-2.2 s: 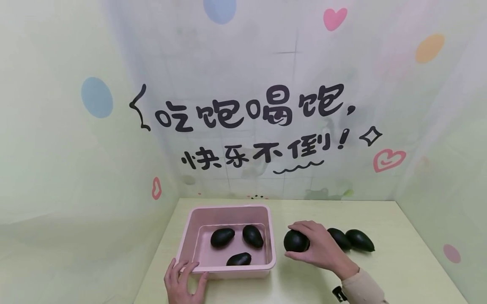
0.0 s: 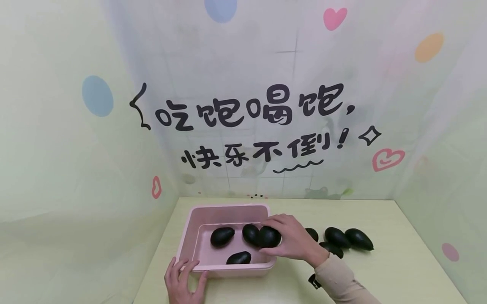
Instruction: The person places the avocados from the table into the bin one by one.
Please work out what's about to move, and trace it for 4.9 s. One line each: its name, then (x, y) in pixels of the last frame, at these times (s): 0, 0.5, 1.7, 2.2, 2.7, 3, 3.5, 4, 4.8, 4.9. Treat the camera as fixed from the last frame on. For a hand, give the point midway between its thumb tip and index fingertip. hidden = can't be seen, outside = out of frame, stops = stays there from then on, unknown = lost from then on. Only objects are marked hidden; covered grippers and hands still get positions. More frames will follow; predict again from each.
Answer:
dark green avocado: (269, 237) (263, 240) (242, 247) stops
right hand: (253, 237) (248, 240) (254, 242) (258, 241) (264, 240) (266, 240) (272, 237) (274, 238) (281, 235) (282, 235)

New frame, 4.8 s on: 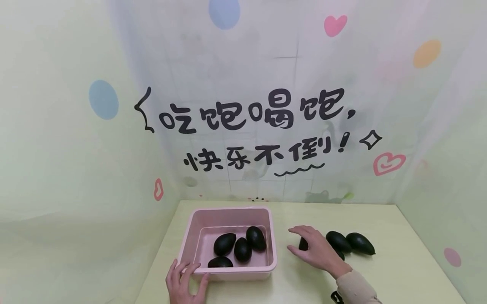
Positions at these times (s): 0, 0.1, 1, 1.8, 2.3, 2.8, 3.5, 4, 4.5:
right hand: (281, 238) (283, 237) (301, 235) (317, 231) (324, 231) (329, 229) (336, 228) (347, 229) (352, 232)

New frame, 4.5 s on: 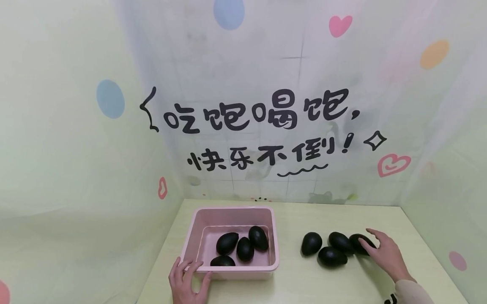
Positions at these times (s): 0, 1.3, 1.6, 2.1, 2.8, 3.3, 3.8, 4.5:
dark green avocado: (363, 244) (362, 244) (366, 244) (369, 243) (365, 240) (362, 238) (356, 235) (349, 233)
right hand: (355, 234) (353, 241) (357, 241) (360, 240) (355, 237) (351, 234) (345, 231) (338, 229)

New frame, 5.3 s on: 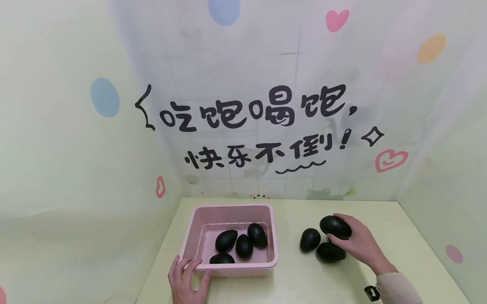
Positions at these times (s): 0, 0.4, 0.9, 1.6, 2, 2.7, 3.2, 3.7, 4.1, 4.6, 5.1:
dark green avocado: (336, 227) (327, 227) (318, 229) (311, 233) (308, 235) (302, 237) (298, 238) (295, 236) (290, 233) (280, 231) (271, 233)
right hand: (324, 223) (315, 224) (306, 226) (300, 230) (298, 232) (290, 234) (286, 236) (283, 233) (278, 231) (268, 230) (259, 232)

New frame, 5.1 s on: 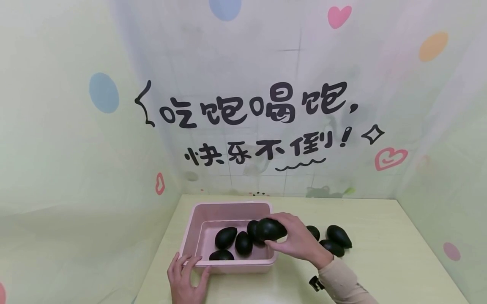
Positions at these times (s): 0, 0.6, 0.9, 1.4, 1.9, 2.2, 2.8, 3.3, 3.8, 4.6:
dark green avocado: (271, 230) (265, 231) (264, 231) (251, 252) stops
right hand: (258, 229) (254, 230) (251, 231) (256, 229) (261, 230) (266, 231) (280, 233) (291, 232) (299, 232) (306, 232)

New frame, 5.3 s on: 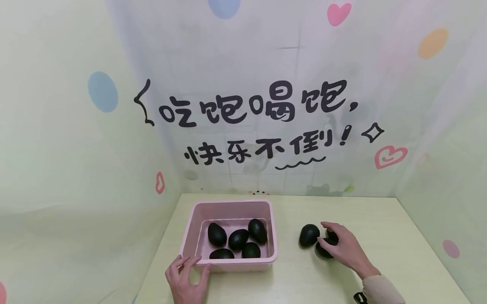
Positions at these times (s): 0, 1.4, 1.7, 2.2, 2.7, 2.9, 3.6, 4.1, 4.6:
right hand: (313, 231) (326, 231) (328, 231) (332, 231) (335, 230) (332, 231) (331, 234) (333, 234) (332, 230)

